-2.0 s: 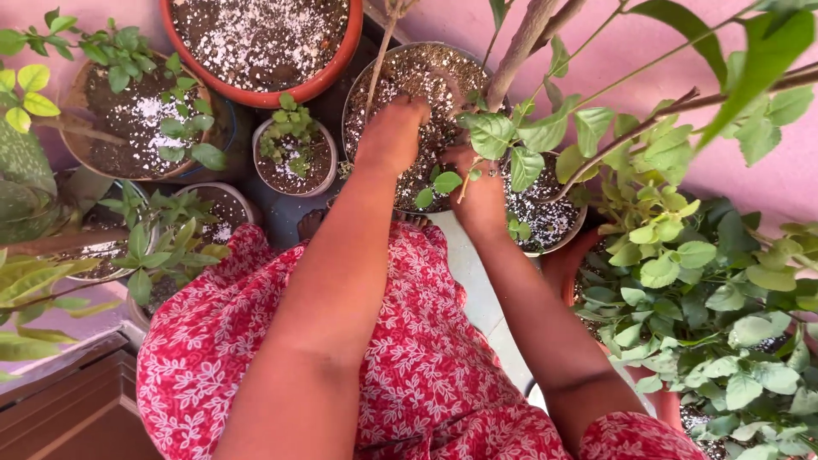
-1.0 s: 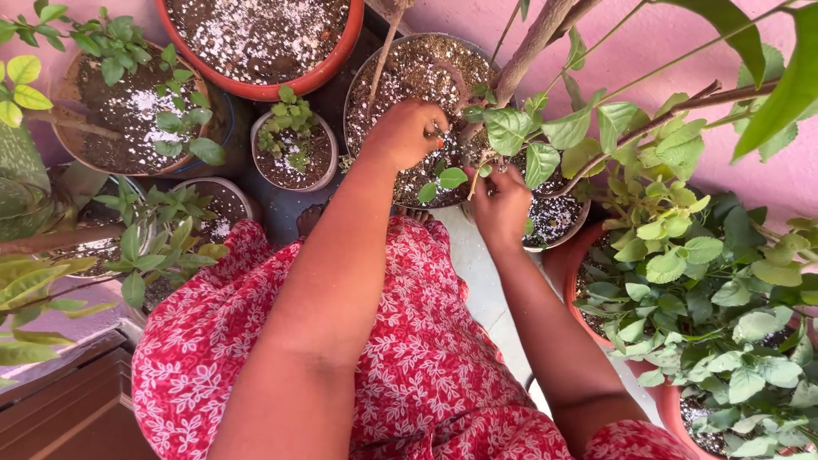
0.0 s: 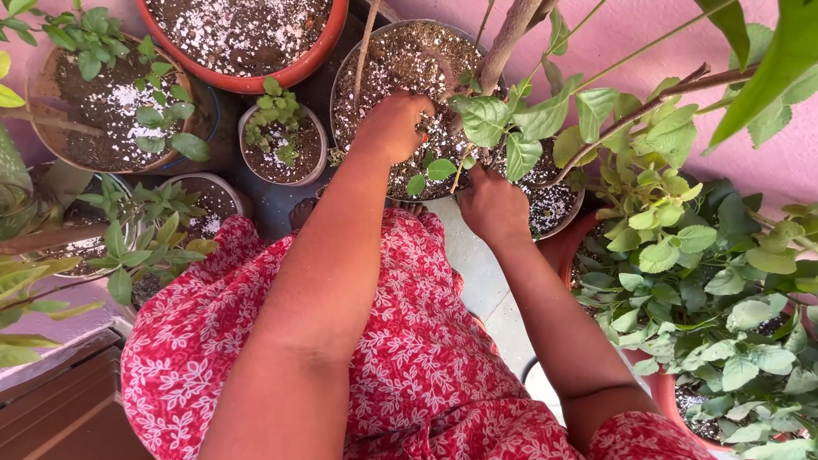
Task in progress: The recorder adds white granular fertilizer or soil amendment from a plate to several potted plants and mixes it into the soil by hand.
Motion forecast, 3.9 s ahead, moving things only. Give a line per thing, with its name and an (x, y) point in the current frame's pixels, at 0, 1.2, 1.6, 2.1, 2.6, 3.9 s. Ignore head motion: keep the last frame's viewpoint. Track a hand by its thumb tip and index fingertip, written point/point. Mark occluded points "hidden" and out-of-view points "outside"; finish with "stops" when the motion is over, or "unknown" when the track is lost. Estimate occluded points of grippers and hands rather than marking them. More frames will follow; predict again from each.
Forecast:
left hand: (423, 140)/(430, 114) (418, 143)/(433, 112) (413, 153)/(430, 109) (418, 153)/(431, 107) (396, 151)/(414, 123) (360, 120)/(360, 115)
right hand: (468, 195)/(473, 166) (482, 183)/(498, 141) (494, 176)/(500, 144) (487, 188)/(487, 159) (462, 193)/(452, 180) (374, 111)/(366, 67)

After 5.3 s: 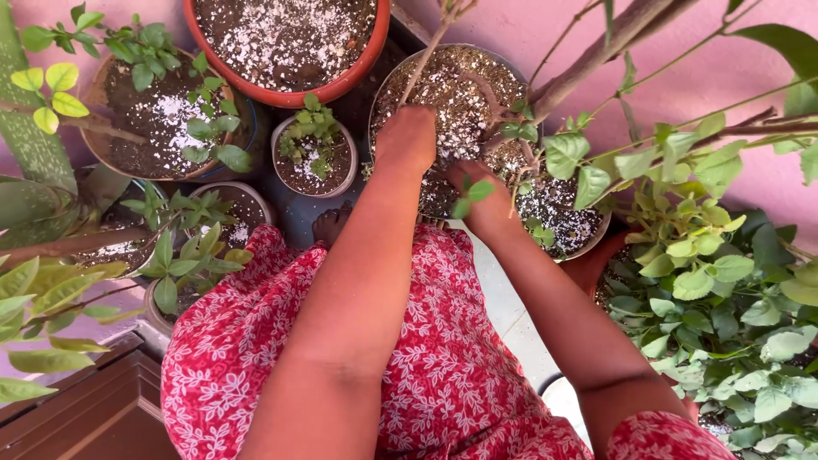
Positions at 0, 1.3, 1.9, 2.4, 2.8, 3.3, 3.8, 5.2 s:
left hand: (418, 127)/(428, 120) (417, 123)/(434, 79) (433, 134)/(454, 111) (429, 130)/(449, 98) (434, 137)/(458, 107) (436, 132)/(455, 100) (443, 125)/(437, 55) (438, 128)/(443, 70)
right hand: (466, 193)/(452, 173) (493, 93)/(486, 76) (488, 111)/(474, 87) (489, 92)/(488, 81) (504, 89)/(504, 75) (496, 89)/(494, 62) (479, 105)/(468, 67) (476, 82)/(461, 56)

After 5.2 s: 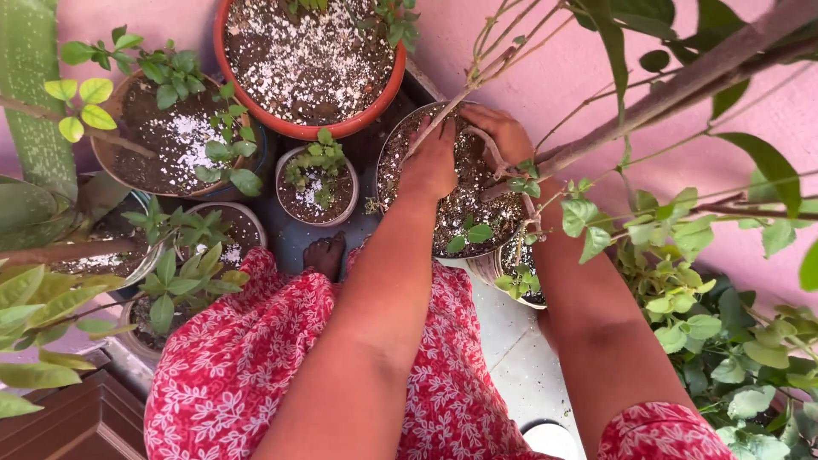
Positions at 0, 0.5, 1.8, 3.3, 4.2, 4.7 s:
left hand: (442, 169)/(450, 117) (439, 166)/(461, 145) (408, 174)/(422, 171) (384, 182)/(387, 176) (402, 162)/(407, 159) (435, 135)/(428, 132)
right hand: (478, 131)/(467, 107) (494, 157)/(484, 141) (462, 224)/(465, 204) (417, 238)/(403, 212) (406, 200)/(402, 171) (403, 181)/(413, 147)

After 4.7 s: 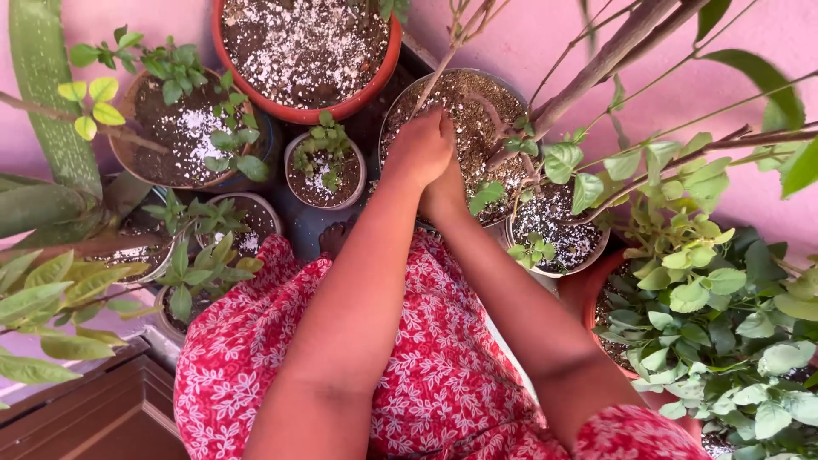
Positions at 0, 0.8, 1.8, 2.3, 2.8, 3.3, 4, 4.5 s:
left hand: (452, 117)/(444, 115) (441, 160)/(449, 146) (437, 157)/(450, 136) (441, 159)/(461, 133) (357, 137)/(361, 125) (365, 155)/(360, 137) (439, 152)/(449, 140) (415, 164)/(419, 112)
right hand: (423, 167)/(431, 131) (509, 169)/(508, 139) (484, 143)/(471, 134) (514, 206)/(509, 199) (419, 167)/(467, 133) (439, 172)/(432, 133) (445, 175)/(435, 156) (430, 129)/(427, 99)

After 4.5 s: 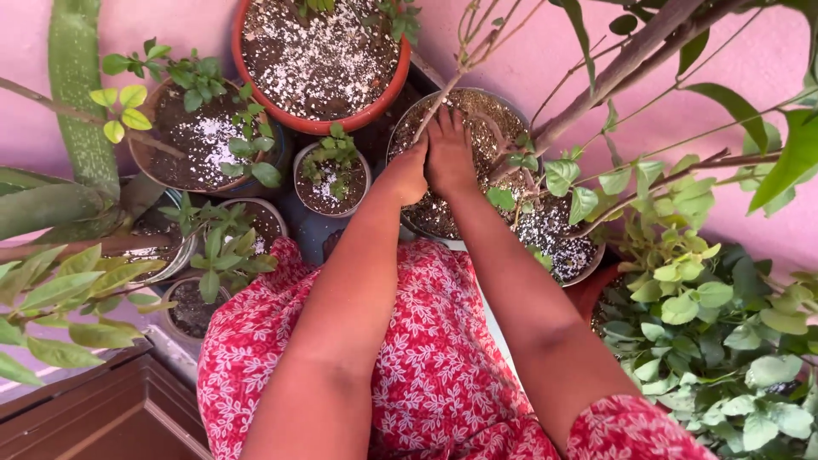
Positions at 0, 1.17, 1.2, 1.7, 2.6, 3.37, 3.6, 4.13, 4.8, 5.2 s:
left hand: (417, 180)/(422, 129) (432, 138)/(435, 138) (433, 137)/(436, 138) (444, 145)/(454, 116) (435, 152)/(447, 130) (437, 126)/(434, 101) (437, 141)/(441, 109) (430, 159)/(442, 125) (426, 152)/(438, 143) (426, 150)/(438, 131)
right hand: (433, 146)/(431, 116) (447, 146)/(443, 136) (449, 146)/(444, 137) (452, 152)/(459, 112) (465, 138)/(456, 127) (442, 143)/(440, 106) (471, 160)/(461, 120) (479, 193)/(464, 185) (473, 181)/(447, 148) (438, 181)/(434, 173)

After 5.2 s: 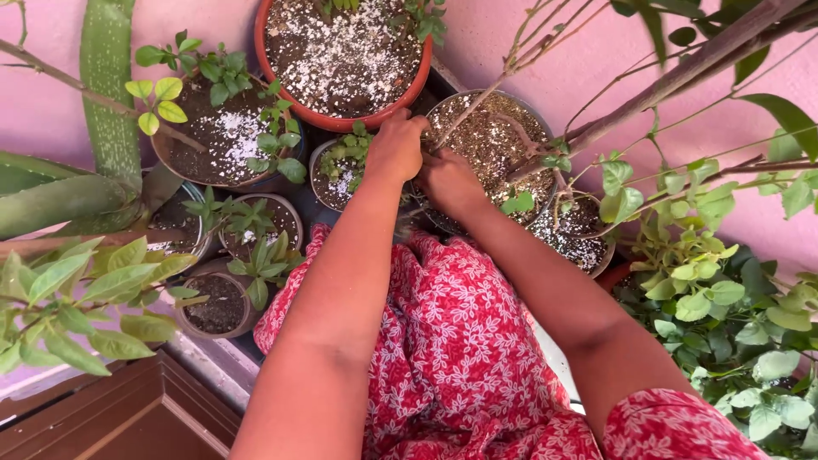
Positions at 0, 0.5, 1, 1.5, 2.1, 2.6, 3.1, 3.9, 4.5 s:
left hand: (413, 149)/(426, 129) (424, 157)/(436, 152) (448, 177)/(455, 171) (419, 172)/(422, 170) (394, 153)/(410, 133) (349, 109)/(333, 74) (360, 102)/(341, 75) (339, 103)/(320, 62) (342, 111)/(336, 87)
right hand: (425, 182)/(421, 173) (489, 198)/(473, 188) (480, 185)/(480, 151) (440, 177)/(436, 142) (464, 165)/(457, 141) (368, 96)/(367, 67) (361, 62)/(367, 31) (335, 90)/(325, 79) (406, 95)/(399, 78)

